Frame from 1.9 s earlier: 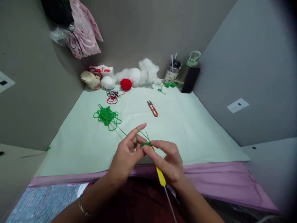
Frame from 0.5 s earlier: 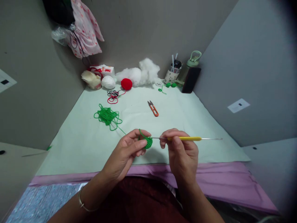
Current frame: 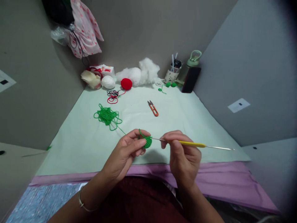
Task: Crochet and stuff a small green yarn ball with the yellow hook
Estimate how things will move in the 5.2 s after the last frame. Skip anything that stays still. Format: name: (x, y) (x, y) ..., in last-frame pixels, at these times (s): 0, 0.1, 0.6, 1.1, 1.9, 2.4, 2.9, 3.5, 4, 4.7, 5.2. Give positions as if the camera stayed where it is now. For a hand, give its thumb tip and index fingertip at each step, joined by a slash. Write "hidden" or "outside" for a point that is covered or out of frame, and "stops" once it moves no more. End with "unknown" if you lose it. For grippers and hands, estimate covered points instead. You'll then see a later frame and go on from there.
yellow-handled crochet hook: (189, 144) (188, 144) (183, 144) (179, 141) (183, 140) (184, 143) (186, 154) (185, 147) (189, 148) (187, 147) (186, 149)
small green crochet piece: (148, 142) (148, 143) (147, 144) (148, 145) (147, 146) (147, 146) (149, 147) (151, 150) (148, 147) (149, 149) (151, 149)
left hand: (149, 139)/(149, 136) (149, 139)/(149, 137) (151, 141)/(150, 137) (152, 144)/(149, 134) (151, 146)/(145, 134) (151, 146)/(145, 146) (154, 147)/(148, 140) (155, 148)/(148, 126) (151, 143)/(148, 140) (152, 144)/(148, 142) (154, 148)/(149, 136)
right hand: (172, 139)/(165, 140) (172, 139)/(164, 140) (167, 141)/(160, 142) (166, 140)/(158, 142) (170, 139)/(163, 141) (169, 142)/(162, 143) (165, 147)/(157, 146) (167, 143)/(161, 144) (173, 143)/(166, 142) (169, 143)/(161, 142) (166, 145)/(159, 145)

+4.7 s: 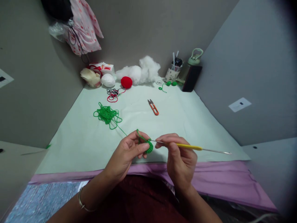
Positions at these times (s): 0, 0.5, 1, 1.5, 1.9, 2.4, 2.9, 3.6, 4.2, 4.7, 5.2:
yellow-handled crochet hook: (187, 146) (187, 149) (180, 146) (184, 137) (161, 175) (180, 145) (176, 143) (184, 145) (186, 142) (185, 149) (178, 134)
small green crochet piece: (149, 147) (151, 148) (152, 148) (149, 145) (149, 146) (149, 143) (149, 144) (145, 142) (147, 142) (145, 140) (149, 143)
left hand: (152, 143)/(149, 141) (154, 146)/(150, 135) (154, 146)/(148, 124) (151, 144)/(148, 126) (154, 146)/(146, 123) (154, 142)/(148, 122) (152, 142)/(151, 127) (148, 143)/(148, 130) (149, 141)/(148, 127) (148, 136)/(150, 128) (150, 141)/(150, 128)
right hand: (170, 142)/(162, 141) (167, 144)/(159, 144) (162, 144)/(159, 144) (171, 137)/(164, 141) (153, 153)/(145, 150) (159, 142)/(154, 140) (161, 138)/(155, 139) (164, 143)/(156, 142) (168, 140)/(161, 141) (163, 142)/(158, 139) (168, 133)/(161, 136)

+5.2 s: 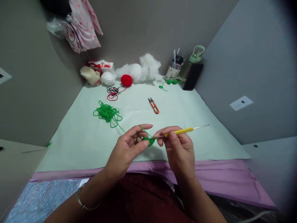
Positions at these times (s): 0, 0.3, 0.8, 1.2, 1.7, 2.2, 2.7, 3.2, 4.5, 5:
yellow-handled crochet hook: (180, 132) (185, 144) (186, 150) (168, 171) (176, 154) (177, 138) (181, 137) (175, 162) hidden hidden
right hand: (169, 131)/(162, 134) (164, 142)/(156, 140) (162, 145)/(156, 142) (156, 147)/(148, 144) (155, 144)/(149, 139) (161, 135)/(155, 136) (164, 138)/(156, 138) (156, 149)/(148, 144) unknown

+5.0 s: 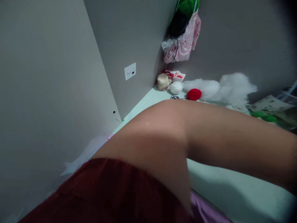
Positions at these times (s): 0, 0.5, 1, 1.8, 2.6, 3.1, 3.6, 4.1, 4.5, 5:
yellow-handled crochet hook: hidden hidden outside outside outside outside outside outside outside (250, 220)
small green crochet piece: hidden (287, 185) (254, 185) (243, 175) (247, 183) (236, 173) (244, 179) (237, 178) (229, 171) (227, 168)

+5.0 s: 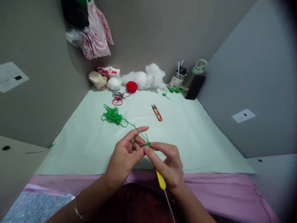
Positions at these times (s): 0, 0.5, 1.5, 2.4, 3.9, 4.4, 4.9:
yellow-handled crochet hook: (160, 177) (187, 149) (181, 150) (183, 145) (186, 149) (183, 167) (176, 177)
left hand: (151, 145)/(149, 130) (149, 143)/(150, 132) (154, 145)/(151, 130) (148, 140)/(149, 129) (147, 147)/(151, 133) (145, 145)/(149, 139) (146, 145)/(147, 137)
right hand: (151, 154)/(145, 149) (171, 144)/(165, 146) (160, 146)/(155, 143) (169, 142)/(164, 141) (168, 146)/(161, 145) (161, 156)/(152, 153) (157, 155)/(151, 153)

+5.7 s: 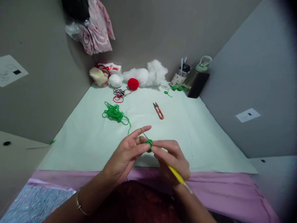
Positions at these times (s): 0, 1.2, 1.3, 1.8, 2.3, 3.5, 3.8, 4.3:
yellow-handled crochet hook: (175, 173) (176, 145) (178, 144) (178, 137) (167, 174) (174, 136) (178, 144) (181, 139)
left hand: (152, 142)/(150, 126) (153, 144)/(153, 130) (153, 145)/(155, 132) (149, 145)/(150, 131) (149, 144)/(148, 127) (151, 150)/(156, 131) (152, 146)/(153, 133) (148, 148)/(151, 134)
right hand: (156, 153)/(151, 148) (162, 140)/(157, 141) (161, 140)/(157, 140) (168, 136)/(160, 139) (152, 153)/(145, 148) (169, 135)/(162, 140) (164, 142)/(158, 142) (170, 139)/(163, 141)

